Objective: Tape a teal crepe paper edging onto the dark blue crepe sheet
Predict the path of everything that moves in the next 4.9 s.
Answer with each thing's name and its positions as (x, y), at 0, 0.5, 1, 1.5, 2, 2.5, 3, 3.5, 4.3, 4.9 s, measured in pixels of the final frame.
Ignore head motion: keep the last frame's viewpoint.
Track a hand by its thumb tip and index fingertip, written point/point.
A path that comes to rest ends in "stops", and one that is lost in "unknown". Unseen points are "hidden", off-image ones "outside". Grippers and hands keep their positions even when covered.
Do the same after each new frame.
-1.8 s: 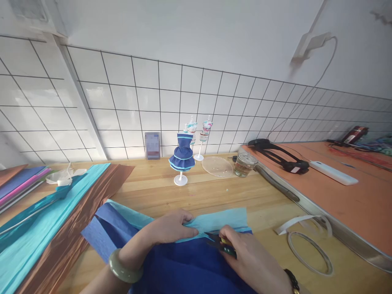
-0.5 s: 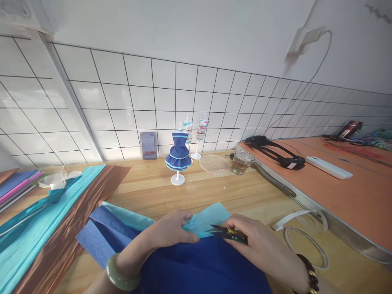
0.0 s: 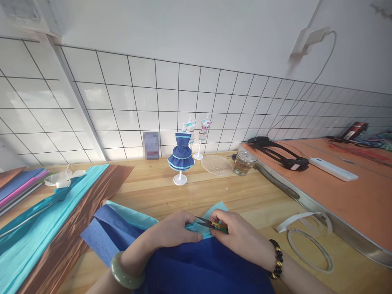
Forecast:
small black thread snips: (213, 225) (221, 219) (234, 237) (228, 234) (222, 232) (219, 235) stops
left hand: (200, 238)/(195, 241) (200, 236)/(197, 239) (202, 234)/(198, 239) (203, 236)/(198, 241) (201, 237)/(193, 240) (201, 238)/(193, 239) (199, 243)/(197, 237) (199, 249)/(198, 239) (200, 249)/(195, 238) (194, 245)/(194, 234)
right hand: (214, 230)/(213, 230) (218, 226)/(220, 225) (227, 244)/(229, 241) (223, 238)/(228, 237) (218, 239)/(223, 236) (213, 243)/(219, 238) (213, 243)/(219, 238) (211, 243)/(218, 241) (210, 240)/(219, 242) (211, 239)/(220, 243)

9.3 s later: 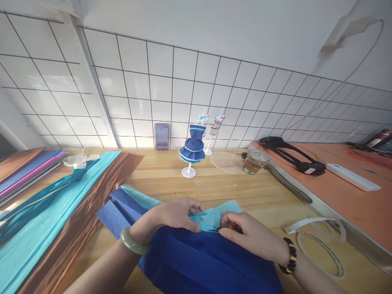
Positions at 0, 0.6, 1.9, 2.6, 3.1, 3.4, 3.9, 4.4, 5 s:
teal crepe paper strip: (206, 220) (204, 219) (201, 219) (201, 218) (201, 218) (201, 218) (200, 218) (199, 215) (195, 211)
small black thread snips: (226, 228) (221, 226) (219, 224) (219, 224) (219, 224) (219, 224) (219, 224) (224, 224) (226, 224)
left hand: (200, 232)/(205, 221) (200, 233)/(205, 219) (195, 230)/(203, 213) (195, 231)/(203, 214) (195, 232)/(203, 215) (195, 232)/(203, 215) (195, 232)/(202, 214) (189, 222)/(194, 214) (183, 216)/(178, 211)
right hand: (220, 231)/(226, 236) (214, 230)/(222, 235) (212, 225)/(220, 234) (212, 226)/(220, 235) (212, 228)/(220, 235) (211, 226)/(220, 235) (212, 227)/(221, 235) (218, 225)/(227, 235) (220, 225)/(230, 234)

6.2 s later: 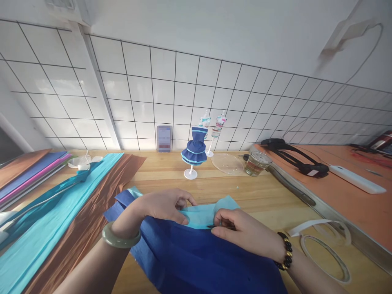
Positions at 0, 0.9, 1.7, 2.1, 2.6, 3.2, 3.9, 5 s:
small black thread snips: (220, 226) (212, 222) (208, 221) (209, 221) (209, 221) (209, 222) (211, 222) (212, 220)
right hand: (213, 231)/(221, 234) (210, 221)/(219, 232) (208, 221)/(225, 234) (208, 221)/(226, 233) (209, 221)/(227, 232) (209, 220)/(227, 231) (209, 222)/(227, 231) (205, 222)/(219, 233)

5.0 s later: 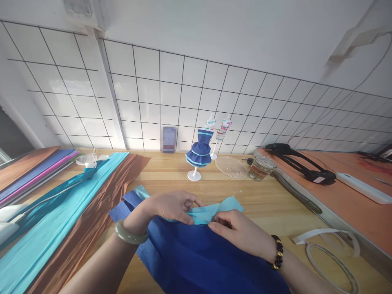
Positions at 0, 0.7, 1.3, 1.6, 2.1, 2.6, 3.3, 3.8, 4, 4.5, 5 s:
small black thread snips: (217, 222) (216, 220) (214, 221) (213, 221) (213, 222) (213, 222) (213, 222) (213, 223) (214, 222) (217, 224) (256, 238)
left hand: (193, 226)/(204, 210) (191, 224)/(203, 204) (191, 223)/(203, 207) (190, 221)/(202, 207) stops
right hand: (210, 225)/(223, 236) (209, 222)/(225, 233) (207, 222)/(223, 234) (206, 222)/(222, 234) (206, 222)/(221, 234) (206, 224)/(221, 234) (205, 223)/(222, 233) (206, 223)/(223, 233) (205, 223)/(224, 233) (209, 224)/(223, 236) (251, 248)/(243, 237)

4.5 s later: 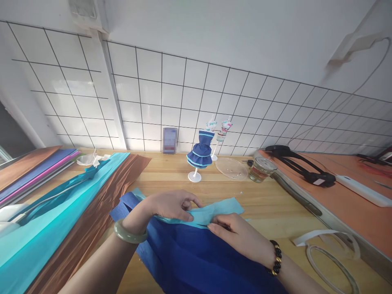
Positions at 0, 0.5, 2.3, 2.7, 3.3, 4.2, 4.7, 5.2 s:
dark blue crepe paper sheet: (194, 254) (194, 253) (160, 255) (158, 255) (181, 247) (179, 241) (184, 251) (189, 257)
teal crepe paper strip: (201, 215) (201, 215) (177, 220) (179, 214) (189, 207) (183, 204) (185, 213) (189, 220)
small black thread snips: (217, 225) (257, 239) hidden hidden (219, 200) (246, 228) (253, 251) (262, 281)
left hand: (192, 221)/(203, 210) (192, 219)/(202, 206) (136, 242)/(140, 217) (128, 210)/(128, 182) (135, 207)/(139, 208) (129, 199)/(127, 195) (132, 208)/(133, 198) (160, 205)/(160, 189)
right hand: (209, 225)/(224, 237) (251, 249)/(244, 238) unknown

